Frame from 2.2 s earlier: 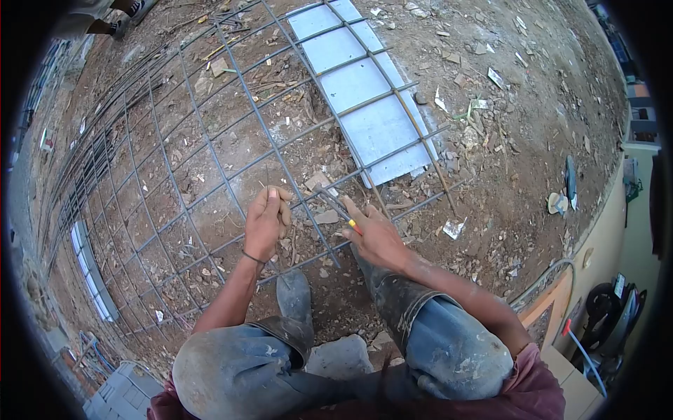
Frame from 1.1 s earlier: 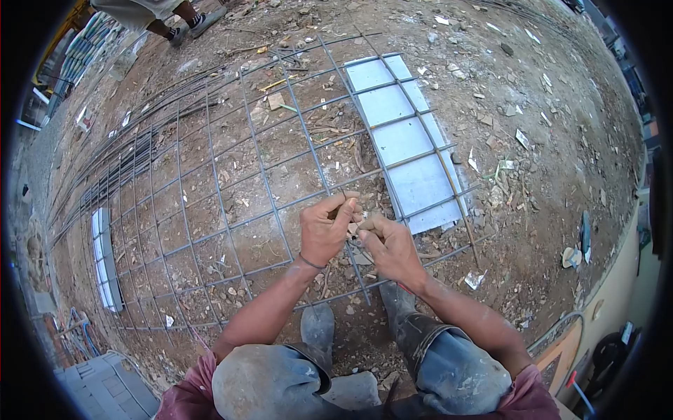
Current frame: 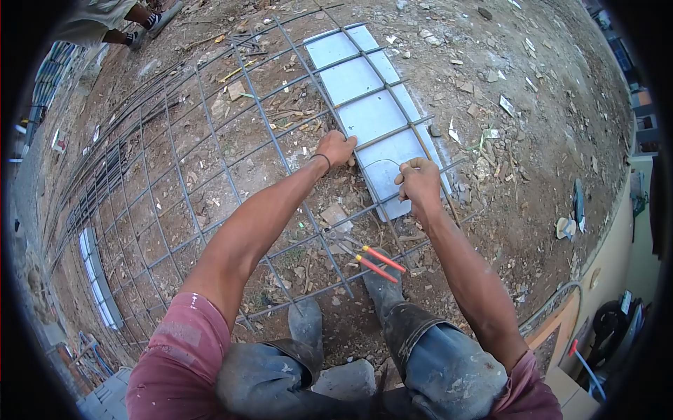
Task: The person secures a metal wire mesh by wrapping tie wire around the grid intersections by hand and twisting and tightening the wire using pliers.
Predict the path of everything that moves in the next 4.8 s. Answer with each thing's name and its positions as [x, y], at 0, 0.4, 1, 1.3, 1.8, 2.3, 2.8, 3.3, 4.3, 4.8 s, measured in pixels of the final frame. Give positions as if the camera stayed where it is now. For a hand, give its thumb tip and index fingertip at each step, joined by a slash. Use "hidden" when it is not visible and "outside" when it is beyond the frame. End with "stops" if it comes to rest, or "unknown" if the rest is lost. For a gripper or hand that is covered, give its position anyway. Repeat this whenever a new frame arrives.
thin tie wire: [391, 162] [385, 151] [369, 187] [379, 132] [374, 120] [350, 152] [376, 113] [367, 117] [377, 126] [384, 131]
left hand: [356, 133]/[347, 155] [341, 126]/[339, 141] [365, 168]/[368, 155] [364, 158]/[363, 163] [379, 158]/[380, 170] [338, 155]/[335, 168] [348, 136]/[339, 119] [359, 138]/[360, 135] [352, 150]/[361, 138] [363, 128]/[358, 131]
right hand: [403, 162]/[401, 168] [392, 155]/[392, 159] [377, 183]/[372, 184] [372, 177]/[379, 168] [378, 139]/[384, 144] [366, 151]/[370, 151] [378, 135]/[376, 143] [365, 144]/[368, 150] [374, 154]/[374, 153] [377, 161]/[378, 162]

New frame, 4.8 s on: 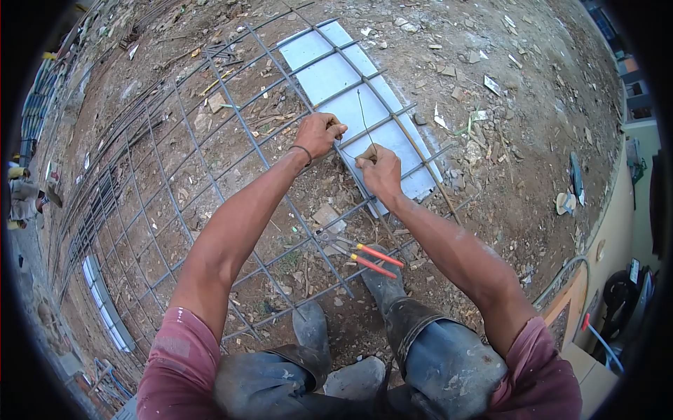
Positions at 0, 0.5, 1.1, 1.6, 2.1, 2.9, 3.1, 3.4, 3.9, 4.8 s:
thin tie wire: [365, 126] [353, 127] [351, 115] [344, 115] [352, 125] [344, 114] [347, 108] [351, 116] [350, 121] [320, 147]
left hand: [344, 125]/[339, 129] [336, 130]/[333, 135] [342, 166]/[344, 158] [337, 161]/[323, 157] [330, 154]/[320, 151] [325, 148]/[328, 139] [326, 147]/[328, 139] [325, 146]/[321, 145] [325, 140]/[322, 143] [334, 159]/[333, 150]
right hand: [361, 157]/[363, 158] [355, 159]/[357, 161] [346, 143]/[349, 145] [342, 142]/[346, 140] [346, 149]/[349, 151] [344, 145]/[346, 129] [348, 140]/[350, 127] [347, 145]/[346, 141] [347, 151]/[348, 152] [322, 141]/[322, 137]

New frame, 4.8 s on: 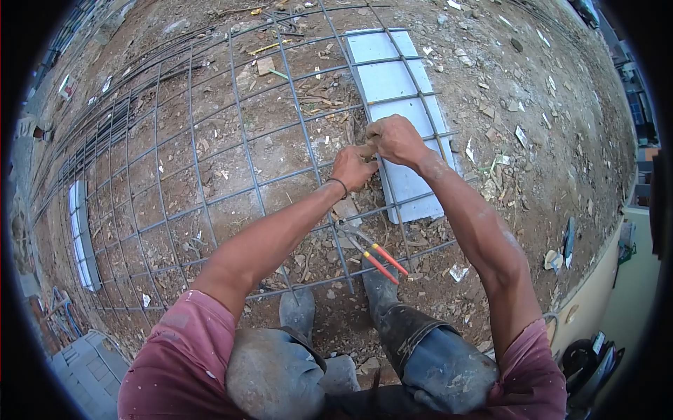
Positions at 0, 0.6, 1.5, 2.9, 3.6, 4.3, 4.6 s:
pliers with red and yellow handles: [370, 250] [370, 250] [370, 250] [359, 240] [406, 140] stops
thin tie wire: [370, 143] [379, 145] [396, 132] [396, 164] [396, 164] [394, 163] [387, 165]
left hand: [377, 158]/[378, 150] [377, 140]/[372, 146] [384, 136]/[386, 128] [309, 171]/[304, 165] stops
right hand: [373, 138]/[375, 135] [381, 144]/[387, 151] [388, 156]/[385, 150] [355, 270]/[365, 231] [414, 149]/[421, 144] [415, 132]/[419, 127] [405, 128]/[419, 128]

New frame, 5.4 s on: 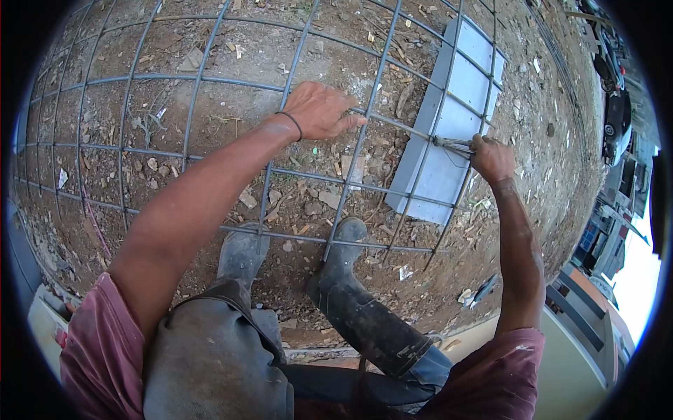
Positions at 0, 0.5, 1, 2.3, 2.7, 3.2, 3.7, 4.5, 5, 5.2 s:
pliers with red and yellow handles: [461, 148] [470, 159] [466, 154] [467, 163] [463, 148] [468, 155] [461, 151] [418, 209] [364, 244] [385, 251]
thin tie wire: [450, 156] [436, 147] [445, 140] [434, 149] [441, 155] [450, 133] [435, 145] [403, 158] [329, 170] [318, 144]
left hand: [362, 118]/[347, 106] [359, 116]/[348, 105] [359, 120]/[347, 106] [361, 122]/[348, 105] [362, 124]/[349, 107] [363, 124]/[347, 109] [363, 125]/[350, 107] [367, 114]/[357, 101] [342, 180]/[335, 182] [334, 148]/[340, 168]
right hand: [478, 143]/[478, 142] [478, 183]/[485, 176] [472, 156]/[495, 174] [471, 154]/[480, 179] [488, 158]/[491, 142] [473, 160]/[487, 164] [480, 169]/[486, 162] [411, 213]/[416, 227] [351, 238]/[341, 232] [365, 247]/[366, 224]

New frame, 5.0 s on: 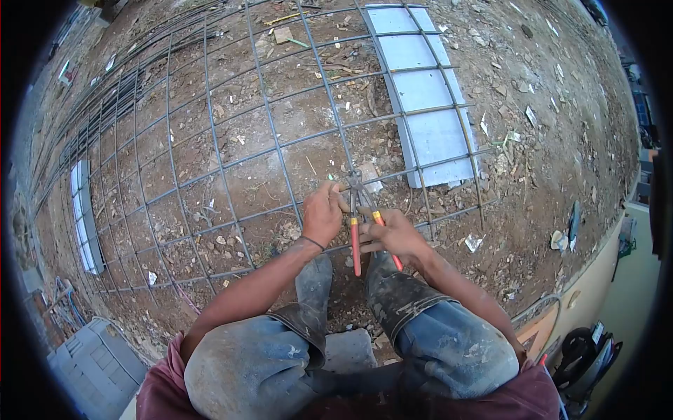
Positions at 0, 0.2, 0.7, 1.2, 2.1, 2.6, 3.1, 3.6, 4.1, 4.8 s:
pliers with red and yellow handles: [364, 216] [396, 218] [405, 231] stops
thin tie wire: [334, 183] [312, 169] [336, 174] [326, 158] [342, 144] [343, 144] [342, 136] [334, 127] [345, 135] [339, 134]
left hand: [337, 182]/[339, 188] [315, 164]/[330, 175] [307, 149]/[330, 148] [335, 155]/[333, 152] [332, 133]/[333, 131] [337, 133]/[337, 126] [339, 125]/[337, 120] [338, 128]/[336, 119] [334, 120]/[334, 121] [331, 120]/[335, 123]
right hand: [365, 221]/[359, 221] [386, 225]/[386, 209] [358, 195]/[358, 187] [352, 178]/[355, 181] [352, 153]/[353, 152] [350, 156]/[348, 152] [347, 148]/[347, 148] [332, 116]/[334, 112] [352, 134]/[351, 134] [340, 130]/[338, 130]

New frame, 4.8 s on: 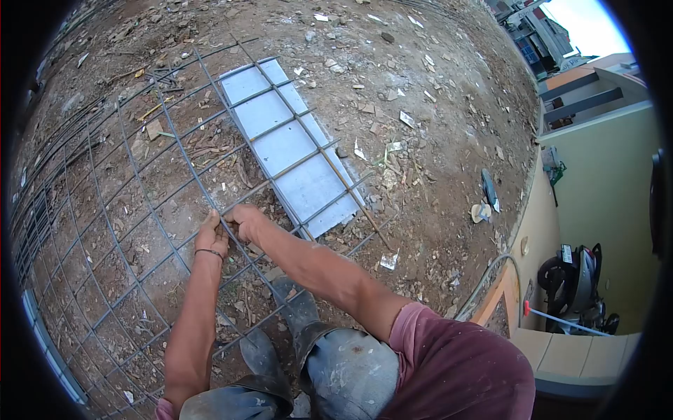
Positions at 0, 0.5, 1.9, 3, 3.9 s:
thin tie wire: [224, 217] [225, 217] [221, 215] [223, 204] [216, 214]
left hand: [212, 207]/[217, 207] [213, 207]/[217, 208] [221, 223]/[222, 223] [227, 198]/[222, 192] [216, 213]/[216, 212]

